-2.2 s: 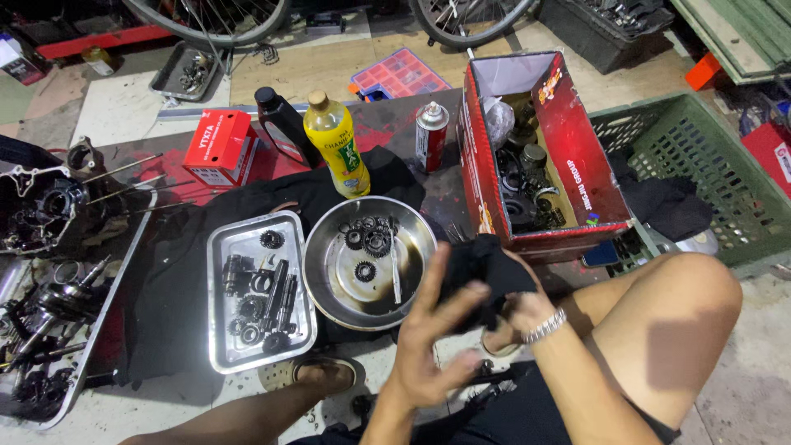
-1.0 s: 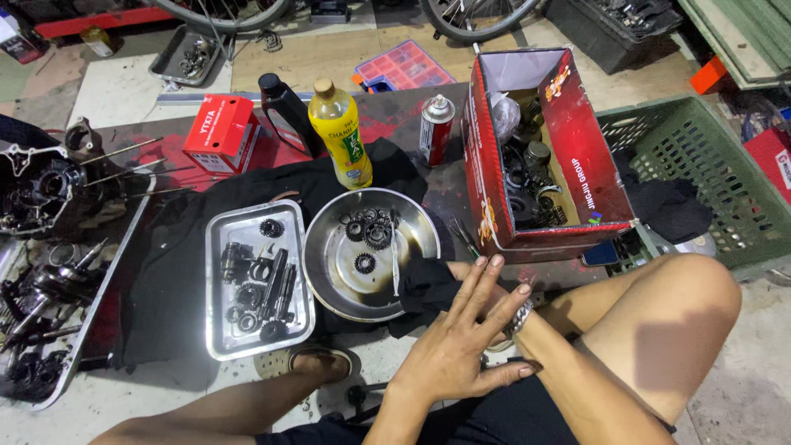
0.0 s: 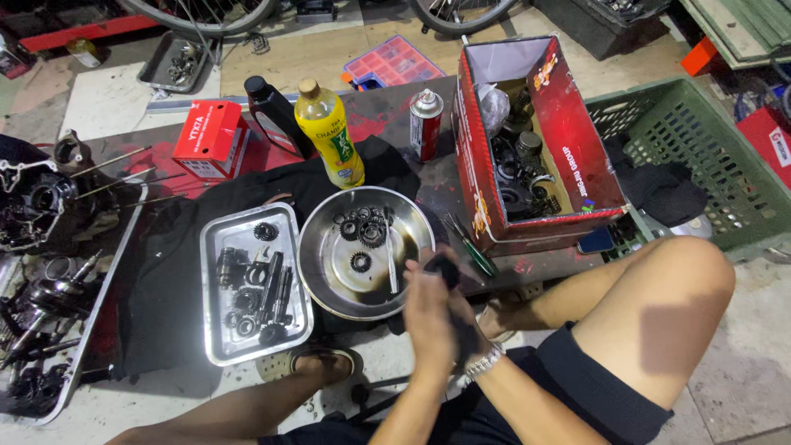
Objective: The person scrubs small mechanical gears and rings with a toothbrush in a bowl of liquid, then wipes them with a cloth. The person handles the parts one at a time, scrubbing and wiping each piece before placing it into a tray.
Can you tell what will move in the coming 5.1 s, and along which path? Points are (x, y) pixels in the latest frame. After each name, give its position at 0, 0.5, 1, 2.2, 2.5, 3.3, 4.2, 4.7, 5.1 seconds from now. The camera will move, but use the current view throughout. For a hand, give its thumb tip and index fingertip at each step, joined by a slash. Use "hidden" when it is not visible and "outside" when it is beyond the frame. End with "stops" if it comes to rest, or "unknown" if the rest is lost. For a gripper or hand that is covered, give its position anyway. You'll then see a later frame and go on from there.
black wiping cloth: (447, 290) (415, 303) (411, 261) (499, 272) (483, 254) (435, 202) stops
white toothbrush: (391, 260) (391, 260) (391, 260) (391, 260) (391, 260) (391, 260) (379, 161) (366, 157) (381, 169)
large black gear: (372, 232) (372, 232) (372, 232) (372, 232) (372, 232) (372, 232) (342, 250) (341, 255) (346, 258)
left hand: (438, 275)/(418, 255) (395, 254)/(421, 267) (424, 266)/(422, 245) (503, 332)/(499, 310) (461, 310)/(458, 304) (375, 262)/(364, 249) (346, 263)/(330, 230) (343, 265)/(332, 228) (352, 269)/(337, 232)
right hand: (449, 277)/(423, 265) (416, 315)/(412, 254) (497, 286)/(447, 233) (509, 236)/(492, 261) (449, 236)/(455, 266) (415, 242)/(409, 223) (414, 242)/(408, 231) (412, 250)/(409, 232) (413, 256)/(418, 246)

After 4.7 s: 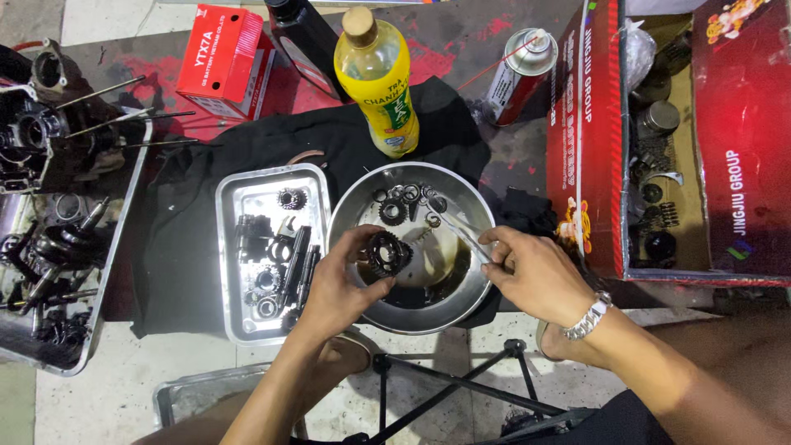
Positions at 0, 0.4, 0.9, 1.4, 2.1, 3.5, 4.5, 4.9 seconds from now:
white toothbrush: (467, 239) (480, 226) (491, 226) (494, 236) (500, 237) (531, 256) (567, 293) (561, 292)
round steel bowl: (412, 247) (412, 247) (409, 244) (409, 244) (412, 245) (415, 244) (462, 294) (456, 298)
large black gear: (387, 253) (392, 249) (407, 231) (405, 236) (406, 236) (429, 248) (367, 224) (367, 230)
left hand: (391, 284)/(379, 230) (400, 272)/(383, 224) (404, 251)/(407, 217) (457, 265)/(461, 259) (399, 234)/(395, 229) (428, 263)/(411, 238) (375, 236)/(348, 215) (372, 230)/(351, 204)
right hand: (484, 271)/(481, 241) (481, 266)/(486, 248) (487, 269)/(500, 250) (490, 265)/(502, 247) (490, 265)/(504, 250) (491, 265)/(497, 247) (551, 302)/(557, 279) (530, 291)/(538, 265)

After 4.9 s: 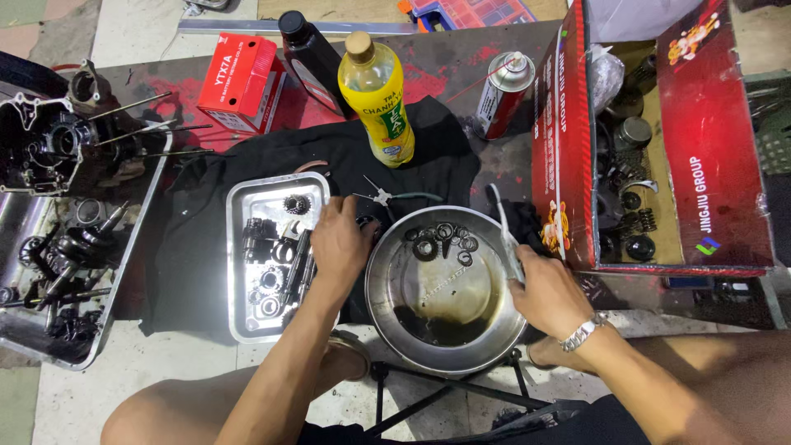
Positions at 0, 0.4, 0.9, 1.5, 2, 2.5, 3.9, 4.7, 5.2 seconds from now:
white toothbrush: (507, 232) (476, 248) (478, 238) (484, 235) (486, 234) (486, 233) (478, 235) stops
thick dark metal ring: (425, 248) (422, 249) (353, 220) stops
bunch of small metal washers: (456, 236) (456, 236) (456, 236) (458, 236) (460, 232) (451, 227) hidden (353, 197) (353, 197)
left hand: (372, 226)/(353, 202) (434, 259)/(410, 238) (363, 229)/(338, 214) (458, 259)/(456, 220) (468, 248)/(462, 230) (444, 247)/(448, 233) (357, 197)/(358, 191) (412, 245)/(417, 231) (421, 250)/(422, 234)
right hand: (512, 281)/(520, 258) (487, 294)/(489, 264) (486, 284)/(494, 264) (489, 283)/(497, 262) (492, 282)/(500, 265) (493, 283)/(502, 264) (486, 283)/(493, 259) stops

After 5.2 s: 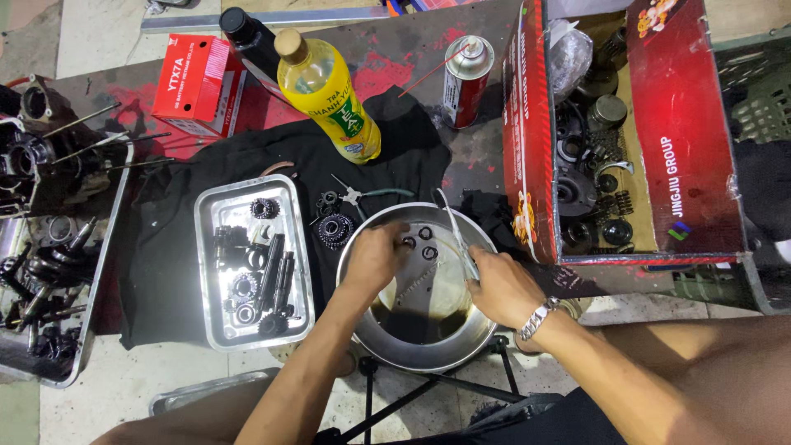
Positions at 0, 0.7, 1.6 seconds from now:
bunch of thin metal rings: (408, 244) (430, 245) (426, 240)
left hand: (405, 249)/(404, 231) (432, 261)/(434, 247) (431, 243)/(425, 231)

